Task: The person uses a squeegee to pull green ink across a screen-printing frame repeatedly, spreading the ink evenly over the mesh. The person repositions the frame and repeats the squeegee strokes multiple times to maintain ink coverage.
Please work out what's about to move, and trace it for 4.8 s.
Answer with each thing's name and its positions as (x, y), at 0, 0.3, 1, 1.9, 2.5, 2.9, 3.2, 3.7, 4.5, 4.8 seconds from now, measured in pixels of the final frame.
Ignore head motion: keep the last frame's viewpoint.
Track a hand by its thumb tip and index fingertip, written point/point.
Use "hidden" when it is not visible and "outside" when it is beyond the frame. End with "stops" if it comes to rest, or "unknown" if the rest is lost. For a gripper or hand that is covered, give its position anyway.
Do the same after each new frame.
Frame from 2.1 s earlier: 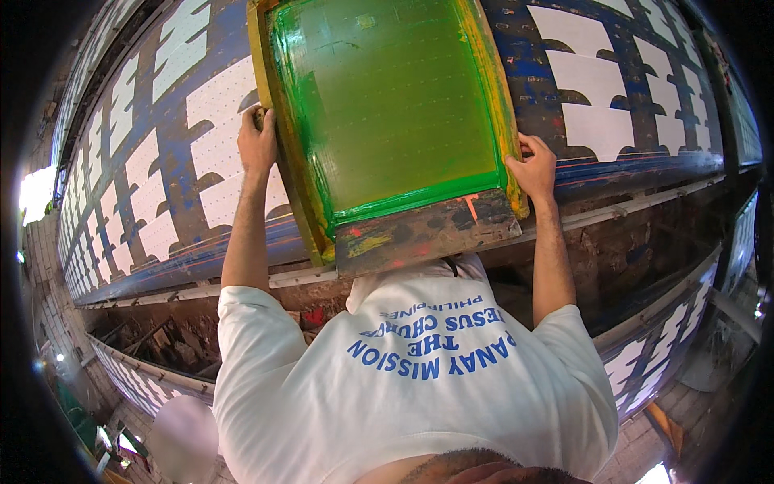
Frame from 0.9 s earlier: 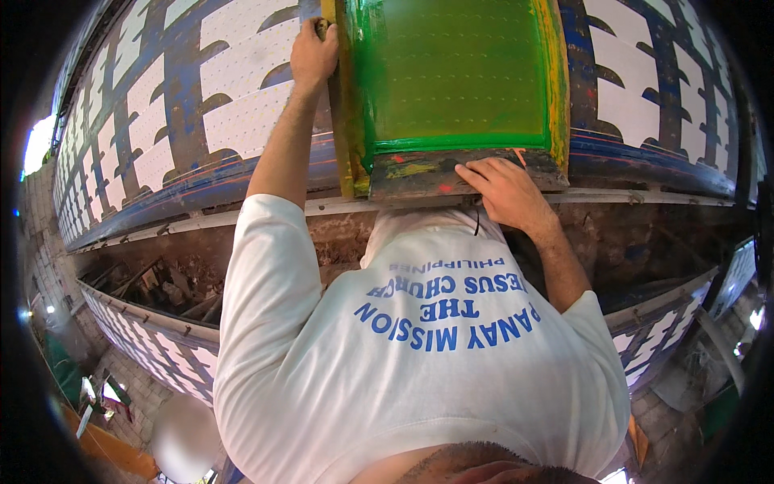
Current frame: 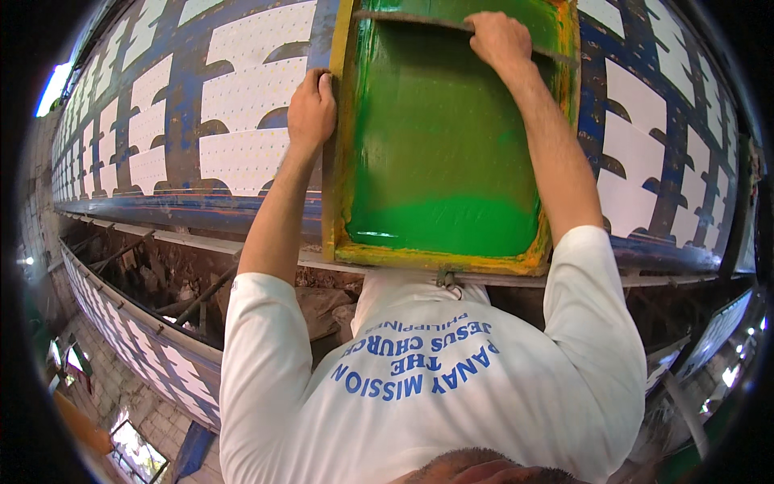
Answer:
yellow wooden screen-printing frame with green mesh: (452, 127) (453, 119) (450, 143) (452, 131) (446, 110) (455, 122) (460, 116) (571, 139) (612, 171) (592, 154)
paint-stained wide squeegee: (466, 29) (499, 0) (464, 99) (440, 246) (447, 254) (440, 251) (441, 255) (553, 261) (597, 265) (590, 263)
left hand: (326, 75)/(327, 73) (323, 74)/(323, 70) (325, 66)/(325, 63) (332, 56)/(329, 49) (325, 60)/(316, 56) (321, 64)/(310, 61) (309, 67)/(302, 62) (439, 34)/(418, 27) (548, 89)/(526, 77) (553, 91)/(529, 77)
right hand: (478, 38)/(473, 29) outside (483, 104)/(476, 96) (458, 243)/(448, 229) (516, 231)/(523, 211) (530, 207)/(548, 190) (538, 218)/(554, 195) (621, 220)/(628, 207) (640, 226)/(648, 212) (619, 273)/(624, 255)

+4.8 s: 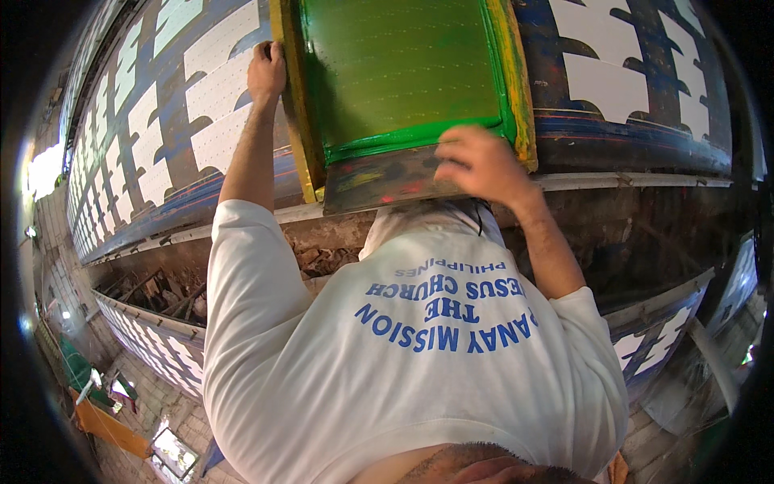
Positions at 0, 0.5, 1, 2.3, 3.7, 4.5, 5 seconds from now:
yellow wooden screen-printing frame with green mesh: (402, 58) (402, 51) (397, 51) (399, 55) (402, 41) (401, 30) (559, 23)
paint-stained wide squeegee: (417, 177) (427, 160) (396, 39) (393, 17) (423, 171) (419, 178) (584, 155)
left hand: (277, 42)/(268, 44) (279, 39)/(281, 38) (273, 43)/(282, 43) (279, 45)/(278, 49) (273, 44)/(268, 47) (267, 53)/(258, 56) outside
right hand: (445, 176)/(443, 147) (440, 171)/(418, 149) (416, 41)/(396, 30) (409, 15)/(394, 11) (507, 124)/(518, 94) (515, 112)/(525, 86) (638, 111)/(641, 95)

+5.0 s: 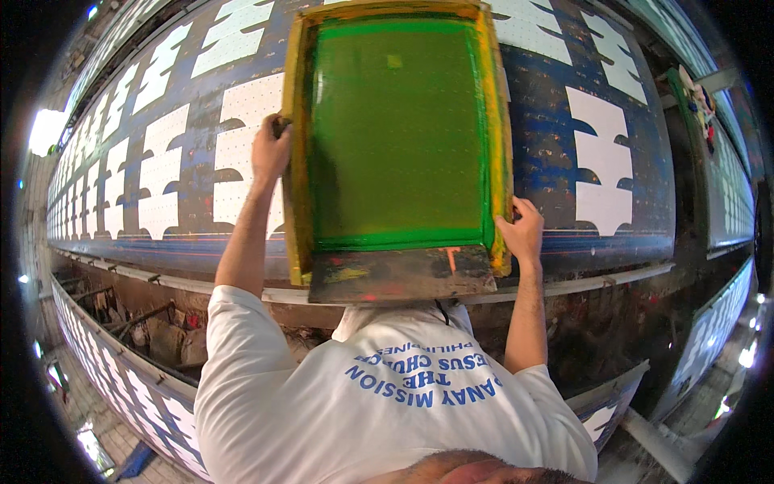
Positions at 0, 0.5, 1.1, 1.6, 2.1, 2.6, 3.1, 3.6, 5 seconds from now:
yellow wooden screen-printing frame with green mesh: (397, 136) (438, 149) (435, 163) (435, 163) (433, 167) (430, 164) (434, 177) (436, 170) (439, 157)
paint-stained wide squeegee: (402, 273) (439, 281) (438, 280) (440, 270) (438, 126) (453, 41) (454, 66) (445, 254) (435, 284)
left hand: (290, 126)/(280, 118) (331, 132)/(317, 125) (335, 123)/(326, 119) (338, 120)/(332, 114) (333, 125)/(333, 121) (329, 131)/(326, 129) (329, 129)/(328, 129) (332, 119)/(331, 116) (324, 124)/(314, 124)
right hand: (500, 217)/(509, 198) (521, 232)/(530, 214) (469, 295)/(463, 263) (462, 278)/(447, 254) (456, 133)/(444, 118) (456, 43)/(446, 37) (451, 68)/(447, 64) (465, 258)/(448, 241) (515, 227)/(531, 207)

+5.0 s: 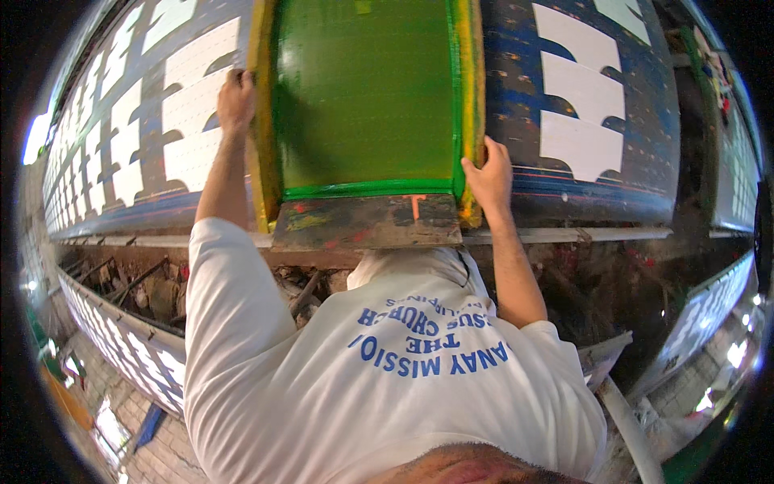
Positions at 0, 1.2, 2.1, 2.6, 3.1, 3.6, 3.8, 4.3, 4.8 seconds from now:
yellow wooden screen-printing frame with green mesh: (366, 85) (561, 103) (555, 117) (569, 105) (567, 106) (562, 103) (562, 103) (563, 105) (561, 124)
paint-stained wide squeegee: (366, 223) (555, 218) (566, 221) (562, 202) (566, 59) (560, 31) (565, 27) outside (555, 53)
left hand: (248, 70)/(244, 72) (457, 41)/(437, 37) (483, 49)/(461, 44) (486, 49)/(475, 48) (481, 53)/(473, 54) (477, 54)/(468, 57) (479, 54)/(469, 57) (479, 57)/(470, 61) (473, 53)/(466, 55)
right hand: (465, 160)/(487, 137) (615, 173)/(623, 159) (580, 243)/(573, 222) (574, 213)/(573, 188) (575, 63)/(569, 57) (568, 36)/(557, 26) (569, 30)/(565, 25) outside (562, 53)/(548, 47)

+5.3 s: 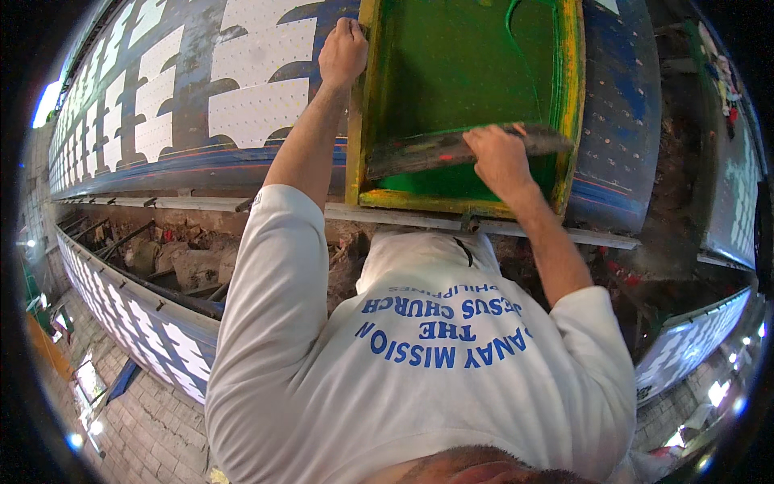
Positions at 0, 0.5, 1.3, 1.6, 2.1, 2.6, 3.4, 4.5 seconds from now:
yellow wooden screen-printing frame with green mesh: (469, 79) (470, 78) (466, 70) (469, 63) (462, 72) (464, 88) (468, 86) (479, 67)
paint-stained wide squeegee: (466, 146) (469, 164) outside outside (497, 9) (496, 132) (468, 191) (467, 210)
left hand: (354, 24)/(352, 26) (360, 24)/(356, 26) (349, 36)/(349, 39) (348, 36)/(349, 39) (351, 31)/(352, 36) (366, 23)/(360, 27) (359, 18)/(353, 21) (365, 37)/(351, 34)
right hand: (479, 150)/(472, 141) (488, 178)/(474, 153) outside outside (508, 14)/(503, 8) (505, 147)/(503, 129) (478, 201)/(472, 187) (560, 158)/(574, 150)

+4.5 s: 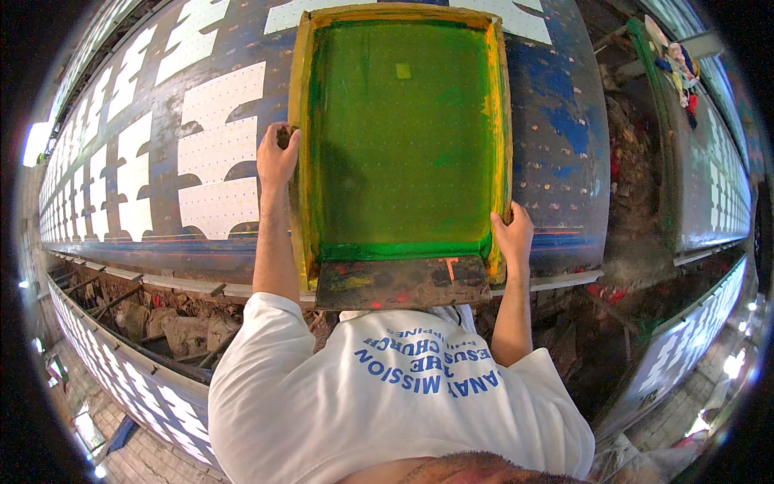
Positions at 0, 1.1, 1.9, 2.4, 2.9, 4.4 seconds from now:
yellow wooden screen-printing frame with green mesh: (402, 143) (331, 287) (418, 399) (447, 381) (455, 373) (435, 367)
paint-stained wide squeegee: (404, 282) (467, 337) (474, 317) (451, 306) (457, 302) (460, 321)
left hand: (296, 131)/(286, 127) (251, 378)/(239, 377) (453, 445)/(452, 448) (511, 416)/(515, 416) (523, 401)/(529, 400) (508, 399)/(510, 398)
right hand: (495, 213)/(511, 201) (460, 199)/(452, 183) (354, 343)/(336, 347) (357, 377)/(347, 382) (373, 363)/(362, 372) (444, 318)/(453, 330)

